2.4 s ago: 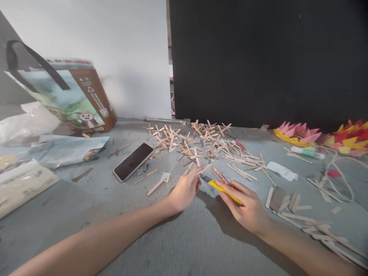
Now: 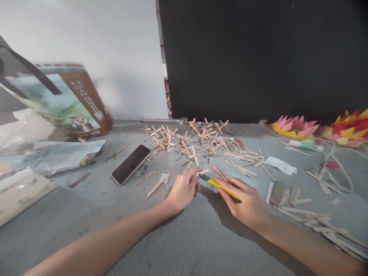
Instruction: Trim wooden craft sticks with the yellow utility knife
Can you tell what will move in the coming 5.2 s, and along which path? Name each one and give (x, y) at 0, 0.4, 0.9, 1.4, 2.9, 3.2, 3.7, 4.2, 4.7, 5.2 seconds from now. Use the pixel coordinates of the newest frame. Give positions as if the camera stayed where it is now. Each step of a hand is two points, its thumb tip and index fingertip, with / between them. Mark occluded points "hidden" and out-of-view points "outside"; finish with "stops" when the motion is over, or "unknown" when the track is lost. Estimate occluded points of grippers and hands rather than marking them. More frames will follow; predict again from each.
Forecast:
wooden craft stick: (202, 172) (202, 170) (200, 169) stops
left hand: (197, 174)/(204, 172) (196, 172)/(202, 171) (197, 174)/(201, 169) (200, 175)/(201, 171) (198, 171)/(197, 178) (198, 171)/(197, 177) (197, 170)/(194, 175) (200, 171)/(197, 177) stops

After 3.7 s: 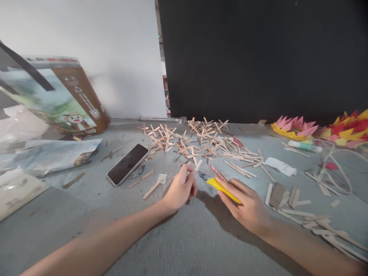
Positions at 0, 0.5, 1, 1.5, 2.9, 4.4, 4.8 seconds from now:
yellow utility knife: (220, 188) (220, 188) (220, 189) (218, 188) (222, 179) (219, 186) (218, 188)
left hand: (196, 170)/(193, 175) (199, 172)/(196, 177) (198, 173)/(197, 178) (197, 173)/(196, 178) (197, 170)/(195, 180) (197, 175)/(199, 184) (197, 176)/(198, 184)
right hand: (223, 192)/(215, 178) (223, 193)/(215, 179) (223, 194)/(215, 180) (222, 195)/(213, 181) (230, 187)/(220, 176) (219, 192)/(212, 175) (218, 193)/(211, 177)

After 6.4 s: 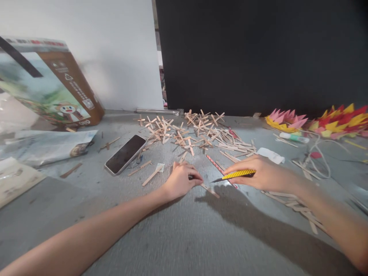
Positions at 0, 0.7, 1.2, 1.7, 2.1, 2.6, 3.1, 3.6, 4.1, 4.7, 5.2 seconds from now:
yellow utility knife: (236, 175) (227, 181) (226, 181) (215, 179) (211, 179) (214, 177) (223, 168) (230, 178) (224, 170) (213, 176) (212, 180)
wooden craft stick: (209, 189) (211, 191) (211, 191) (211, 190) (211, 190) (210, 190) (211, 190) (210, 191) (197, 157) stops
left hand: (203, 180)/(202, 183) (203, 180)/(202, 184) (204, 180)/(202, 184) (203, 181)/(202, 183) (203, 181)/(202, 184) (204, 181)/(201, 184) (200, 180)/(201, 184) (205, 189)/(203, 187) (191, 166)/(194, 164) (195, 171)/(196, 163) (195, 171)/(197, 163)
right hand: (231, 178)/(223, 175) (227, 183)/(218, 186) (226, 183)/(219, 187) (221, 178)/(227, 182) (220, 177)/(224, 180) (219, 179)/(229, 185) (220, 172)/(228, 181) (232, 177)/(242, 192) (222, 173)/(219, 157) (212, 180)/(206, 166) (212, 184)/(204, 169)

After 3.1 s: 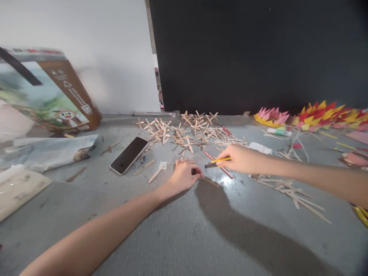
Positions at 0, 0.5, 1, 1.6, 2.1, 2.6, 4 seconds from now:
yellow utility knife: (220, 161) (227, 168) (221, 162) (212, 168) (211, 172) (206, 174) (209, 175)
wooden craft stick: (210, 182) (210, 182) (196, 153) (194, 154) (195, 155) (194, 155) (197, 153)
left hand: (201, 174)/(201, 177) (206, 181)/(204, 180) (191, 161)/(195, 160) (196, 166)/(196, 159) (195, 166)/(197, 158) (195, 167)/(197, 159) (195, 164)/(195, 164)
right hand: (218, 164)/(225, 171) (228, 166)/(237, 179) (219, 165)/(216, 151) (211, 172)/(205, 161) (211, 175)/(204, 163) (208, 176)/(202, 165) (209, 177)/(202, 165)

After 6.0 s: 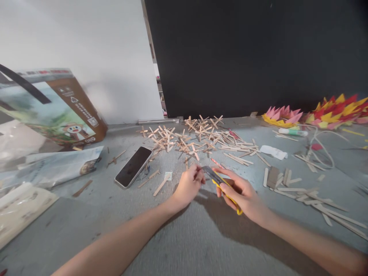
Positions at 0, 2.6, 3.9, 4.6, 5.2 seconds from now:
yellow utility knife: (221, 186) (230, 182) stops
wooden craft stick: (200, 172) (215, 187) stops
left hand: (203, 172)/(204, 175) (221, 201)/(219, 182) stops
right hand: (222, 184)/(214, 170) (231, 184)/(225, 186) stops

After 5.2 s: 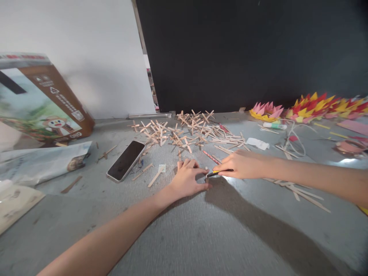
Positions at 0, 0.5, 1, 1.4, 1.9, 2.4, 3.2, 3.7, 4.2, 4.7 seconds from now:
yellow utility knife: (219, 172) (218, 173) (214, 174) (213, 174) (212, 174) (213, 175) (222, 165) (220, 173) (225, 177) (225, 177)
wooden craft stick: (206, 178) (206, 178) (205, 179) (205, 177) (206, 178) (203, 173) (204, 173) (203, 174) (205, 170) (202, 167)
left hand: (212, 188)/(209, 173) (211, 188)/(209, 174) (212, 188)/(209, 174) (216, 187)/(205, 176) (215, 184)/(204, 175) (214, 181)/(202, 166) (211, 184)/(202, 171) (210, 183)/(203, 167) (209, 181)/(206, 163) (209, 175)/(203, 160)

